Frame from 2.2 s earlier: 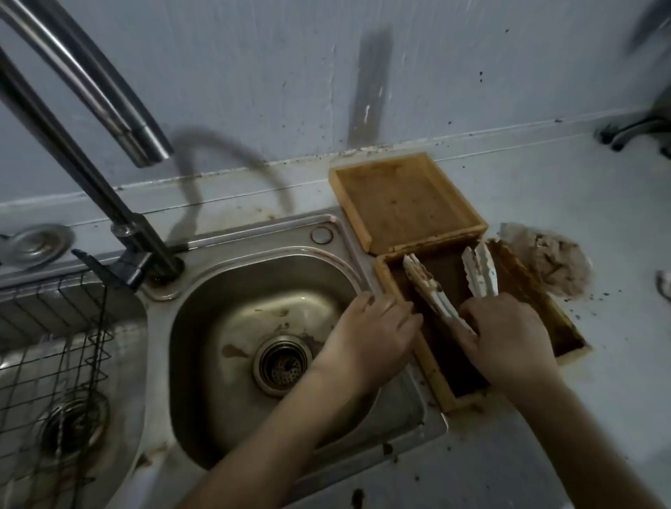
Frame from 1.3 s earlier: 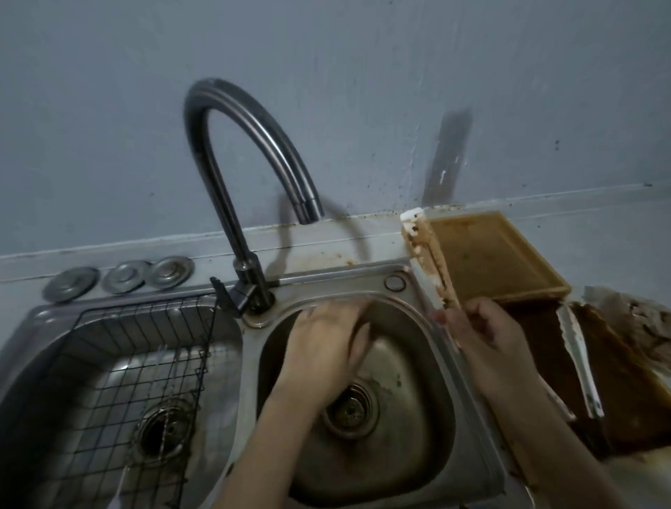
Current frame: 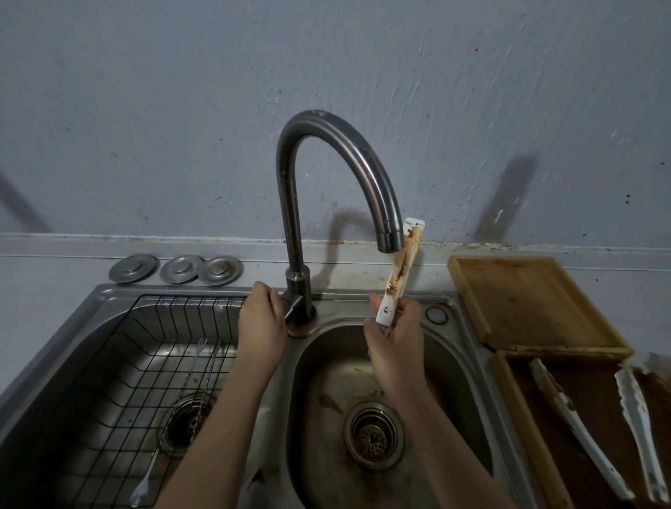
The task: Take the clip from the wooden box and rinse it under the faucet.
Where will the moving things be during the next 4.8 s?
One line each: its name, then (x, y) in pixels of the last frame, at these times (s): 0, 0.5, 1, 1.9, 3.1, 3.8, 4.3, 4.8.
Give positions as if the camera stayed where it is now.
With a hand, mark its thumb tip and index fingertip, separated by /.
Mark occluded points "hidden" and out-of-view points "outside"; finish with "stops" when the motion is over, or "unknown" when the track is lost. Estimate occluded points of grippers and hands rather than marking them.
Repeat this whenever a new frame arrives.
white plastic tongs: (395, 285) (394, 289) (369, 314) (368, 354) (365, 361) (371, 361) (393, 374) (405, 373)
left hand: (272, 288)/(274, 302) (270, 293)/(274, 306) (351, 330)/(359, 316) (374, 377)/(380, 364) (361, 360)/(380, 364) (380, 366)/(393, 379) (365, 362)/(372, 379) (345, 348)/(363, 362)
right hand: (365, 320)/(377, 297) (362, 323)/(376, 303) (358, 334)/(357, 329) (373, 347)/(369, 374) (380, 371)/(389, 384) (393, 383)/(407, 395) (416, 396)/(431, 406) (419, 407)/(426, 401)

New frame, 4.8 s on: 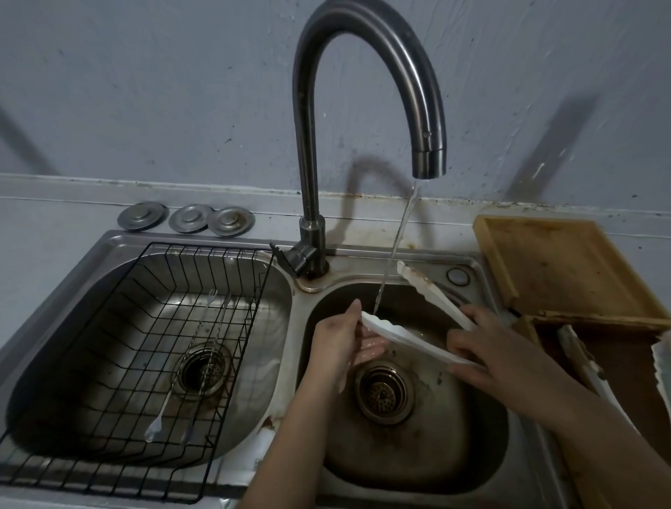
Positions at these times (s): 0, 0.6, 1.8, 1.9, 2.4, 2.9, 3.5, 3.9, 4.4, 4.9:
white plastic tongs: (425, 331) (442, 316) (423, 318) (424, 318) (409, 305) (425, 257) (381, 297) (379, 301) (389, 311) (417, 327)
left hand: (360, 302)/(379, 318) (374, 297)/(384, 291) (373, 291)/(373, 280) (375, 291)/(372, 286) (354, 295)/(363, 274) (382, 294)/(392, 278) (377, 299)/(388, 306) (393, 307)/(394, 317) (379, 301)/(388, 310) (390, 311)/(414, 332)
right hand: (438, 366)/(446, 360) (470, 313)/(469, 330) (448, 323)/(443, 320) (450, 320)/(443, 310) (430, 317)/(442, 326) (426, 292)/(428, 293) (381, 322)/(376, 309) (383, 331)/(376, 320) (408, 337)/(400, 328) (437, 357)/(430, 349)

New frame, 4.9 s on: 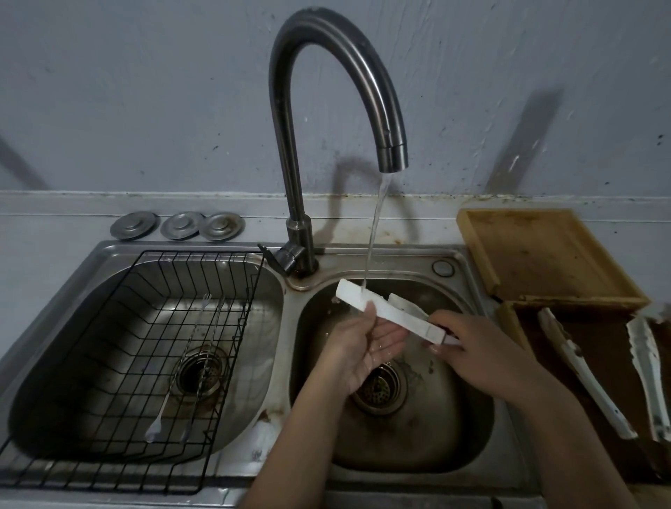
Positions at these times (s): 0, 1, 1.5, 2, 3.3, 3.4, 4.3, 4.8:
white plastic tongs: (401, 316) (430, 302) (428, 301) (404, 310) (390, 310) (389, 306) (366, 284) (361, 303)
left hand: (375, 303)/(399, 320) (376, 296)/(357, 266) (350, 280)/(354, 272) (396, 261)/(395, 234) (353, 271)/(373, 273) (360, 259)/(372, 256) (356, 307)/(374, 304) (334, 309)/(343, 309)
right hand: (421, 342)/(413, 336) (429, 338)/(460, 303) (429, 334)/(454, 324) (341, 348)/(356, 337) (416, 312)/(409, 348) (410, 311)/(407, 347) (355, 237)/(344, 236) (360, 322)/(380, 299)

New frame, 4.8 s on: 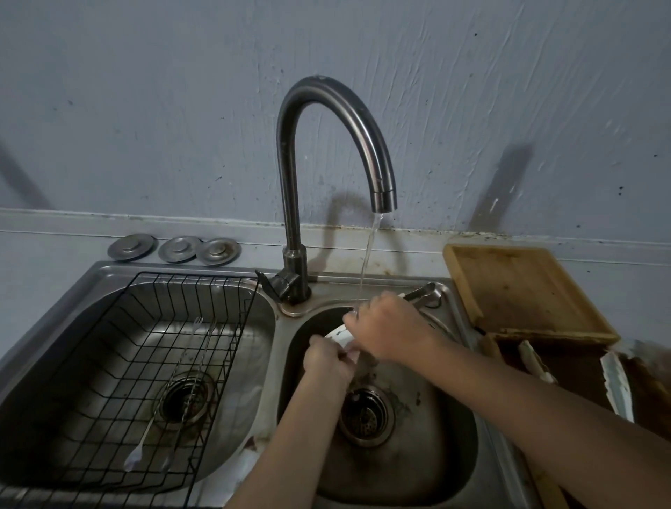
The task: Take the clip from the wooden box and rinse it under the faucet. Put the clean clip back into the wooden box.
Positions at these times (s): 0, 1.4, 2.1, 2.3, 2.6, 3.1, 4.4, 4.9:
white plastic tongs: (351, 331) (365, 335) (375, 348) (386, 334) (398, 281) (363, 352) (516, 287) (508, 283)
left hand: (324, 336)/(333, 337) (296, 291)/(297, 303) (280, 281)/(267, 271) (280, 280)/(269, 269) (279, 282)/(268, 268) (282, 285)/(265, 264) (456, 309)/(486, 293) (455, 320)/(486, 290)
right hand: (350, 349)/(370, 327) (368, 314)/(346, 322) (378, 329)/(355, 340) (397, 310)/(368, 325) (394, 279)/(394, 275) (363, 363)/(379, 348) (516, 295)/(532, 277) (508, 294)/(520, 284)

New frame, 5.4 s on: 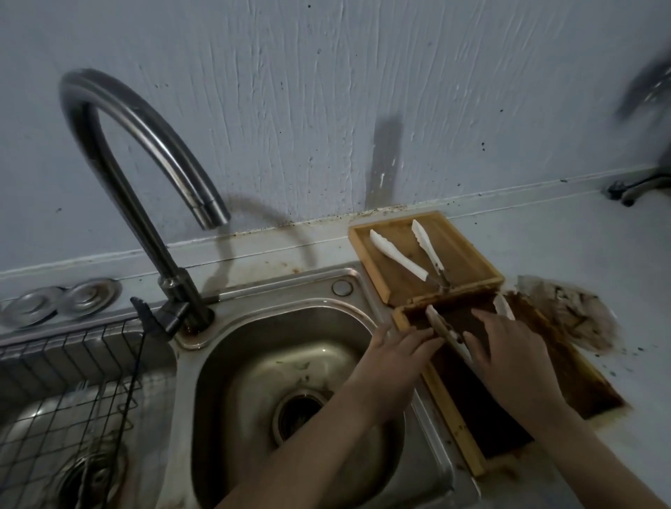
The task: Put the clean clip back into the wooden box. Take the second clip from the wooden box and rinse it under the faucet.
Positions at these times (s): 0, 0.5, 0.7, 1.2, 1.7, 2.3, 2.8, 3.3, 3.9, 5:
white plastic tongs: (472, 331) (481, 346) (473, 309) (324, 316) (279, 314) stops
metal faucet lever handle: (155, 318) (155, 318) (155, 318) (155, 318) (152, 311) (152, 317) (149, 317) (147, 320) (143, 324) (140, 325)
left hand: (407, 364)/(441, 325) (429, 381)/(444, 341) (415, 323)/(412, 298) (211, 301)/(187, 269) (148, 296)/(148, 301) (143, 306)/(145, 314) (142, 310)/(142, 318) (141, 313)/(143, 320) (139, 316)/(143, 322) (137, 319)/(141, 323)
right hand: (464, 332)/(473, 315) (475, 367)/(480, 373) (473, 332)/(478, 331) (341, 307)/(321, 308) (293, 310)/(282, 310) (287, 315)/(277, 313) stops

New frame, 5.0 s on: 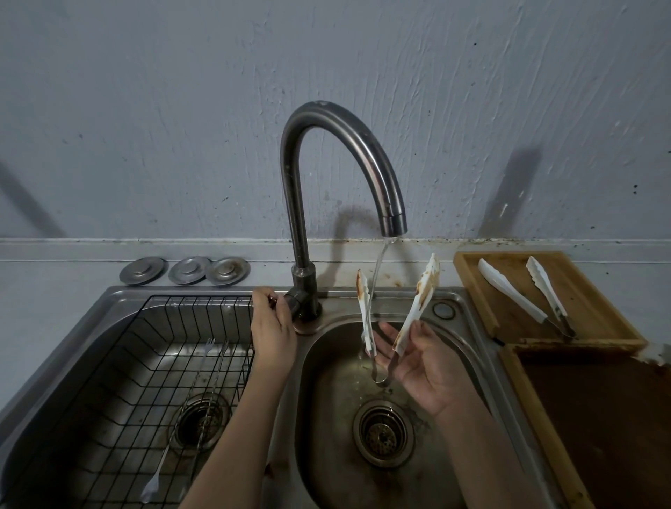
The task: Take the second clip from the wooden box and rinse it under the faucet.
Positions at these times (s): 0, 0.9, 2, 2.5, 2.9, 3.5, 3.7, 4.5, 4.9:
white plastic tongs: (390, 320) (377, 314) (373, 318) (394, 288) (378, 334) (380, 349) (392, 346) (408, 349) (401, 360)
left hand: (278, 296)/(281, 300) (340, 336)/(348, 342) (364, 365)/(361, 367) (358, 333)/(360, 323) (381, 346)/(386, 342) (348, 340)/(381, 358) (385, 360)/(394, 367) (347, 334)/(374, 356) (341, 338)/(365, 353)
right hand: (405, 322)/(395, 317) (359, 328)/(360, 317) (368, 337)/(364, 336) (386, 316)/(386, 314) (383, 335)/(390, 350) (390, 354)/(394, 368) (396, 358)/(400, 363) (412, 363)/(403, 358) (421, 369)/(424, 391)

